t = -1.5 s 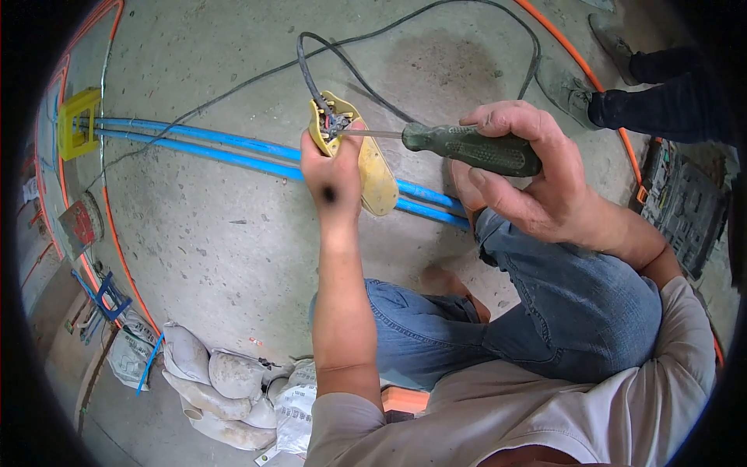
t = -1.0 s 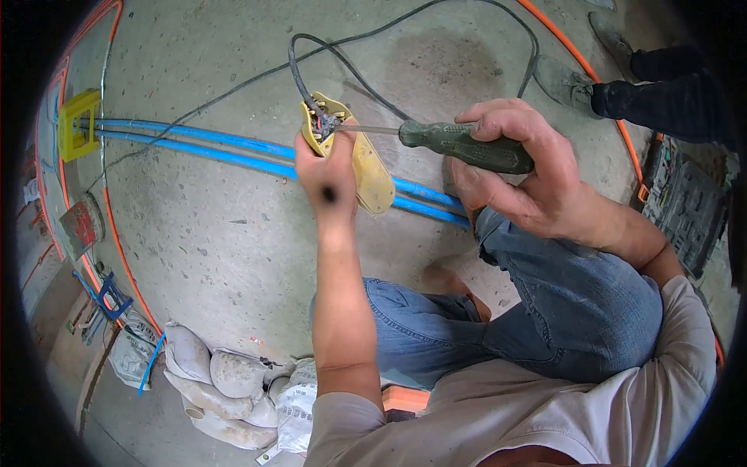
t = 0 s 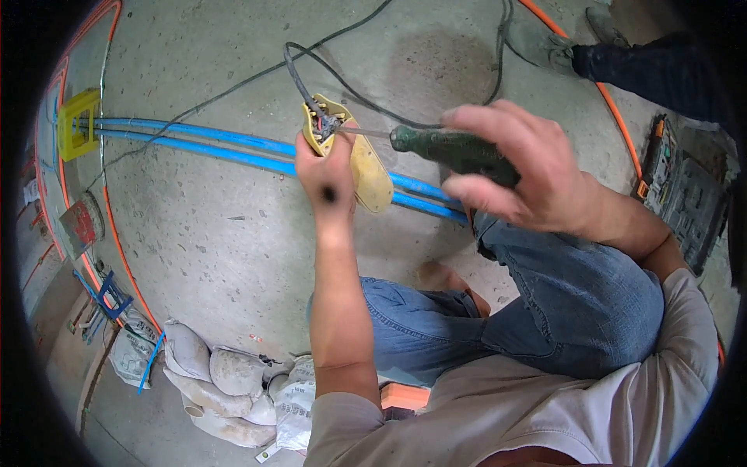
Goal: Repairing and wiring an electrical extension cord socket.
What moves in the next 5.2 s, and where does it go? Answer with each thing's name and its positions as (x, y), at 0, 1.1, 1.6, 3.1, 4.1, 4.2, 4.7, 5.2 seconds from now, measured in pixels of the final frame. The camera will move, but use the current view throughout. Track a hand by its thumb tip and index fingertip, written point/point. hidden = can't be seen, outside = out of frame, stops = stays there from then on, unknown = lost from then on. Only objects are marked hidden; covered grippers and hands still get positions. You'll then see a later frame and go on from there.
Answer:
yellow power strip: (358, 158) (363, 152) (372, 149) (369, 154) (356, 134) (356, 134) (374, 151) (374, 154)
green-handled screwdriver: (432, 144) (435, 128) (443, 129) (466, 125) (479, 114) stops
black power cable: (310, 51) (306, 52) (312, 52) (316, 43) (322, 36) (323, 35) (318, 42) (320, 41)
left hand: (346, 126)/(331, 121) (352, 125)/(337, 117) (359, 120)/(346, 114) (363, 129)/(334, 112) (374, 124)/(343, 112) (374, 123)/(343, 112) (369, 125)/(345, 110) (372, 128)/(349, 113)
right hand: (462, 177)/(450, 123) (468, 160)/(466, 107) (475, 159)/(460, 99) (516, 155)/(522, 103) (530, 140)/(539, 74) (530, 138)/(538, 73) (523, 141)/(533, 90) (524, 145)/(536, 96)

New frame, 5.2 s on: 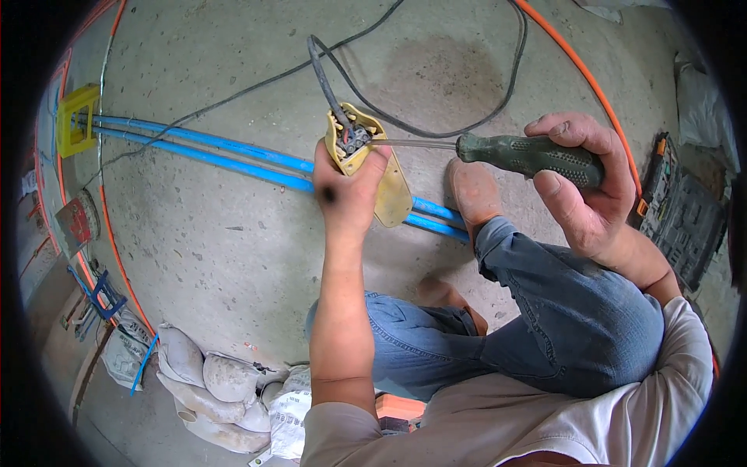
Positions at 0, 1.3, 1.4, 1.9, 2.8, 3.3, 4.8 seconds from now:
yellow power strip: (381, 175) (378, 173) (380, 172) (375, 171) (362, 158) (364, 162) (378, 171)
green-handled screwdriver: (495, 151) (475, 169) (475, 168) (464, 177) (445, 204) (449, 171) (452, 186)
left hand: (380, 148)/(356, 131) (369, 136)/(350, 135) (371, 135)/(349, 135) (367, 137)/(344, 137) (362, 143)/(330, 127) (359, 139)/(334, 135) (370, 141)/(349, 136)
right hand: (540, 182)/(557, 132) (511, 205)/(529, 160) (510, 207)/(525, 157) (514, 209)/(505, 168) (485, 224)/(464, 223) (497, 218)/(497, 176) (506, 219)/(488, 206)

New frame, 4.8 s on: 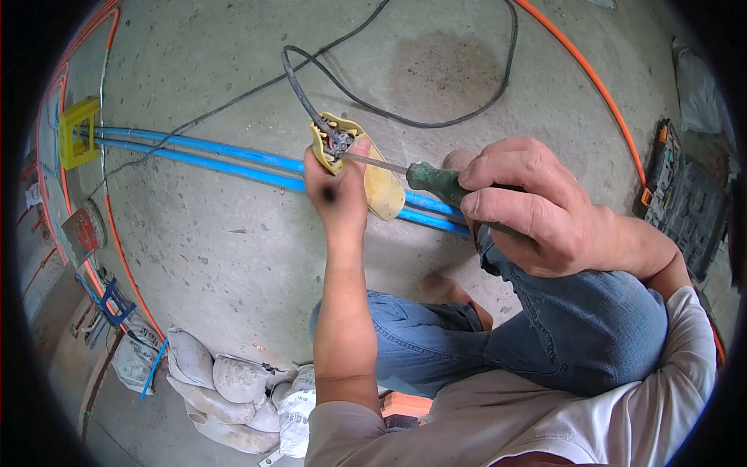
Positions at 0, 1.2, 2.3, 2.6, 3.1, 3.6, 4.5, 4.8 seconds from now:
yellow power strip: (371, 170) (366, 171) (367, 173) (376, 181) (412, 199) (405, 187) (331, 154) (324, 153)
green-handled screwdriver: (439, 182) (445, 168) (446, 176) (471, 79) (448, 102) stops
black power cable: (313, 58) (311, 60) (312, 60) (313, 60) (339, 48) (386, 60) (359, 70) (358, 65)
left hand: (361, 141)/(341, 137) (358, 141)/(338, 140) (357, 143)/(339, 142) (366, 147)/(353, 137) (419, 162)/(405, 149) (422, 175)/(398, 151) (345, 165)/(307, 134) (340, 160)/(286, 145)
right hand: (496, 213)/(471, 200) (495, 203)/(487, 146) (496, 203)/(483, 166) (499, 114)/(488, 94) (370, 116)/(376, 129) (416, 34)/(413, 51) (405, 136)/(418, 149) (407, 138)/(419, 149)

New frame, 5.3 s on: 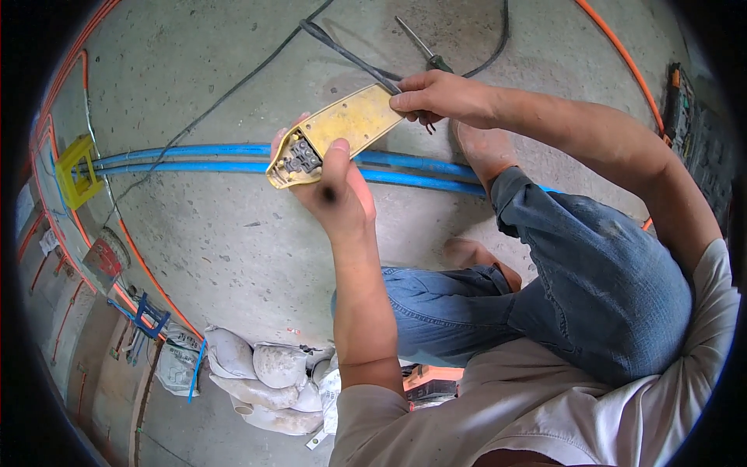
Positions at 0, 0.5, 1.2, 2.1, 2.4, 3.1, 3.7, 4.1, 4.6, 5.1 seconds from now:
yellow power strip: (338, 128) (339, 125) (395, 123) (406, 122) (409, 127) (400, 92) (316, 100) (329, 106) stops
black power cable: (324, 37) (328, 8) outside outside outside outside outside (316, 48) (320, 91) (328, 107)
left hand: (342, 147)/(284, 129) (321, 167)/(289, 116) (427, 154)/(357, 126) (441, 150)/(379, 126) (445, 151)/(388, 124) (418, 143)/(356, 115) (324, 134)/(307, 123) (348, 123)/(318, 104) (375, 135)/(367, 132) (381, 142)/(378, 137)
right hand: (391, 105)/(390, 105) (402, 75)/(395, 92) (407, 68)/(400, 81) (414, 69)/(412, 82) (417, 77)/(414, 91) (428, 28)/(419, 41) (424, 33)/(404, 52) (399, 120)/(403, 139) (429, 104)/(411, 103) (389, 116)/(388, 120)

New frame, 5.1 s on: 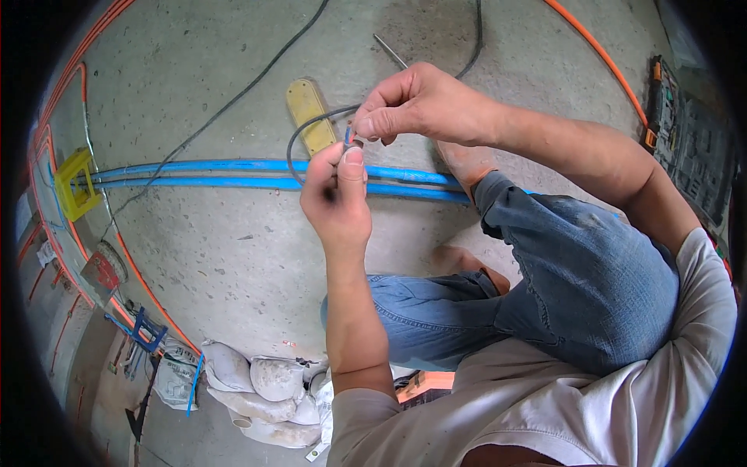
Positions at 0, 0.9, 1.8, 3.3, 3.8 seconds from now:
black power cable: (306, 124) (313, 132) (320, 126) (321, 153) (321, 146)
left hand: (355, 154)/(353, 149) (351, 154)/(356, 153) (393, 163)/(382, 158) (412, 232)/(410, 215) (391, 202)/(388, 190)
right hand: (359, 129)/(361, 133) (365, 138)/(355, 127) (404, 140)/(407, 142) (421, 215)/(460, 213) (410, 197)/(434, 195)

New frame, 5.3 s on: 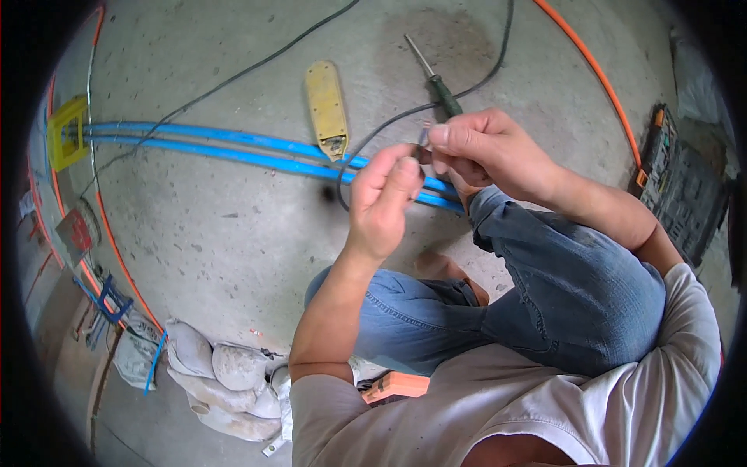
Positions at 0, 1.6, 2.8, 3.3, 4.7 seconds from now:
yellow power strip: (327, 110) (327, 110) (327, 110) (327, 110) (304, 92)
black power cable: (383, 125) (403, 118) (355, 152) (352, 154) (378, 119)
left hand: (411, 162)/(428, 151) (401, 162)/(404, 156) (440, 184)/(444, 182) (436, 183)/(440, 181) (295, 113)/(315, 98)
right hand: (435, 130)/(445, 170) (430, 138)/(420, 142) (458, 172)/(450, 168) (450, 164)/(444, 165) (453, 190)/(458, 190)

